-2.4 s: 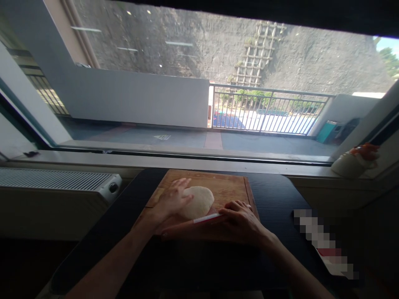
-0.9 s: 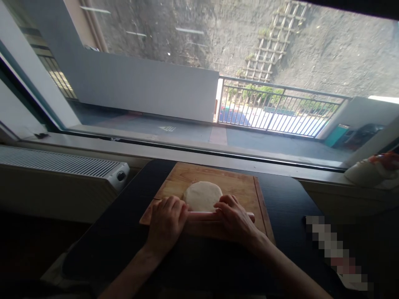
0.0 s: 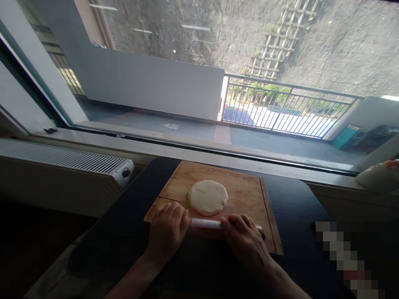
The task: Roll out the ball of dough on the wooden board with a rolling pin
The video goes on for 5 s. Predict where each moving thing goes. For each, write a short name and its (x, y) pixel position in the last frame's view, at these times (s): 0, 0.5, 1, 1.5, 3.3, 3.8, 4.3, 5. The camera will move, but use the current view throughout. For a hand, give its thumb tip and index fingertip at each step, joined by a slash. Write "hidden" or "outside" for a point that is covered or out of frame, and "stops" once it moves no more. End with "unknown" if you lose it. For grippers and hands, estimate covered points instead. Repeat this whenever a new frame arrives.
wooden rolling pin: (208, 224) (206, 213) (181, 203) (190, 204) (238, 195) (241, 194) (236, 195) (242, 192)
round piece of dough: (208, 197) (208, 197) (208, 197) (208, 197) (208, 197) (217, 203) (215, 203) (214, 202)
left hand: (189, 206)/(185, 214) (191, 230)/(192, 220) (171, 226)/(173, 211) (190, 228)/(189, 209) unknown
right hand: (225, 224)/(219, 215) (222, 189)/(224, 197) (176, 175)/(182, 178) (178, 176)/(186, 180) (243, 212)/(243, 200) (248, 214)/(249, 200) (245, 219)/(243, 206) (245, 217)/(244, 207)

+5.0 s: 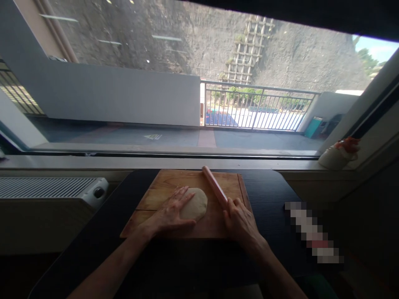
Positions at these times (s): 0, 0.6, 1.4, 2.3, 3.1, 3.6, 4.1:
wooden rolling pin: (218, 190) (216, 190) (217, 188) (216, 190) (212, 195) (210, 201) (228, 190)
round piece of dough: (193, 204) (192, 204) (192, 203) (193, 206) (196, 205) (195, 207) (193, 196)
left hand: (192, 221)/(193, 192) (193, 221)/(194, 192) (195, 219)/(194, 192) (191, 226)/(191, 194) (202, 220)/(193, 193) (198, 225)/(198, 194) (204, 203)/(194, 187)
right hand: (223, 213)/(222, 204) (221, 213)/(219, 204) (224, 207)/(223, 201) (226, 207)/(222, 199) (222, 219)/(220, 208) (222, 224)/(220, 213) (232, 211)/(233, 208)

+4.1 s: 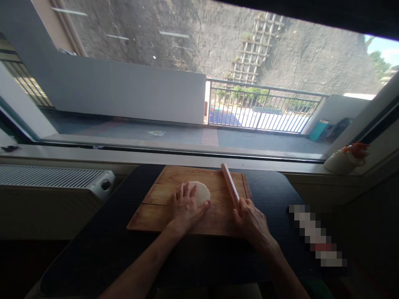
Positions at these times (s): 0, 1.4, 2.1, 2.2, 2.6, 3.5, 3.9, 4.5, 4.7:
wooden rolling pin: (233, 190) (221, 198) (195, 208) (191, 207) (186, 199) (188, 195) (188, 192) (193, 196) (199, 197)
round piece of dough: (197, 194) (202, 206) stops
left hand: (208, 202)/(198, 185) (198, 211)/(198, 193) (180, 198)/(183, 186) (181, 214)/(183, 201) (180, 214)/(181, 200) (183, 199)/(187, 188) (189, 196)/(192, 186) (191, 198)/(194, 188) (197, 191)/(199, 183)
right hand: (236, 211)/(237, 208) (233, 224)/(231, 213) (222, 209)/(212, 203) (216, 201)/(205, 196) (192, 180)/(188, 179) (215, 204)/(213, 191) (211, 188)/(208, 183) (215, 184)/(210, 186) (223, 217)/(221, 200)

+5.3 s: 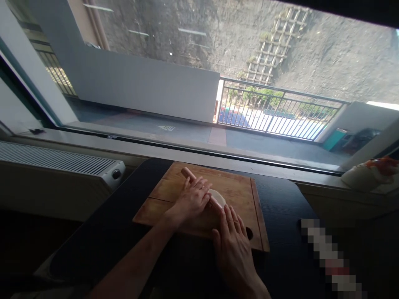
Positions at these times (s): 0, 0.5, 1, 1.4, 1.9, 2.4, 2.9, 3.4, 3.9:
wooden rolling pin: (209, 199) (209, 199) (205, 204) (207, 204) (206, 210) (202, 210) (203, 202) (189, 209) (182, 213)
left hand: (209, 193)/(212, 185) (211, 194)/(214, 189) (205, 201)/(211, 191) (214, 196)/(215, 191) (215, 205)/(213, 191) (209, 209)/(209, 193) (206, 217)/(210, 199) (178, 239)/(182, 215) (169, 239)/(176, 218)
right hand: (219, 227)/(223, 206) (215, 231)/(220, 209) (215, 242)/(214, 218) (220, 258)/(213, 231) (268, 264)/(263, 240) (274, 238)/(270, 219) (222, 173)/(210, 171) (191, 180)/(188, 182) (172, 186)/(175, 186)

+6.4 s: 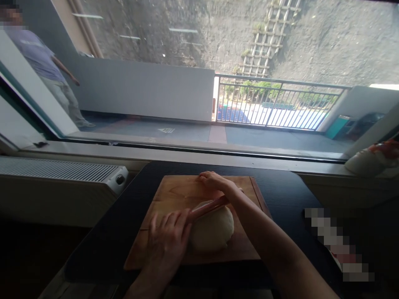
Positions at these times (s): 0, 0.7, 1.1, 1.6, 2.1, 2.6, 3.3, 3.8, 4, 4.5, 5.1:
wooden rolling pin: (199, 212) (204, 214) (206, 221) (205, 224) (203, 231) (205, 230) (196, 215) (200, 212) (197, 210) (202, 209) (207, 215)
wooden cutting board: (204, 216) (206, 219) (210, 223) (209, 227) stops
left hand: (188, 223)/(190, 210) (188, 225)/(194, 212) (189, 229)/(197, 214) (188, 241)/(195, 220) (190, 238)/(194, 217) (187, 247)/(192, 225) (192, 225)/(191, 209) (197, 218)/(199, 205) (189, 221)/(193, 205) (196, 218)/(200, 204) (202, 214)/(207, 204)
right hand: (201, 179)/(202, 173) (218, 181)/(220, 180) (225, 186)/(227, 188) (231, 208)/(226, 197) (225, 238)/(224, 216) (222, 239)/(221, 217) (205, 202)/(206, 191) (213, 190)/(216, 181) (211, 194)/(213, 188) (217, 202)/(217, 193) (235, 223)/(233, 208)

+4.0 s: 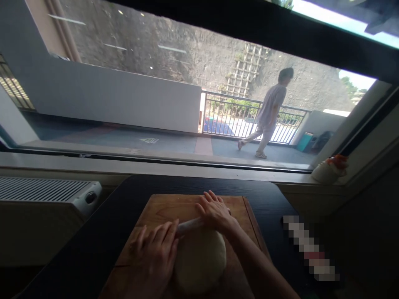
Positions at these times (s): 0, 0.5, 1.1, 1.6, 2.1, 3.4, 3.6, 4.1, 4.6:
wooden rolling pin: (184, 228) (190, 226) (194, 232) (205, 232) (211, 232) (217, 234) (203, 241) (206, 250) (199, 251)
left hand: (175, 240)/(180, 222) (183, 236)/(187, 221) (190, 231)/(195, 220) (204, 226)/(206, 220) (212, 224)/(217, 220) (228, 285)/(239, 258) (199, 298)/(214, 263) outside/(206, 291) outside
right hand: (199, 209)/(200, 202) (205, 217)/(205, 208) (223, 238)/(220, 222) (227, 232)/(223, 220) (223, 272)/(223, 242) (221, 198)/(218, 188) (194, 204)/(192, 197) (204, 212)/(200, 212) (193, 244)/(188, 232)

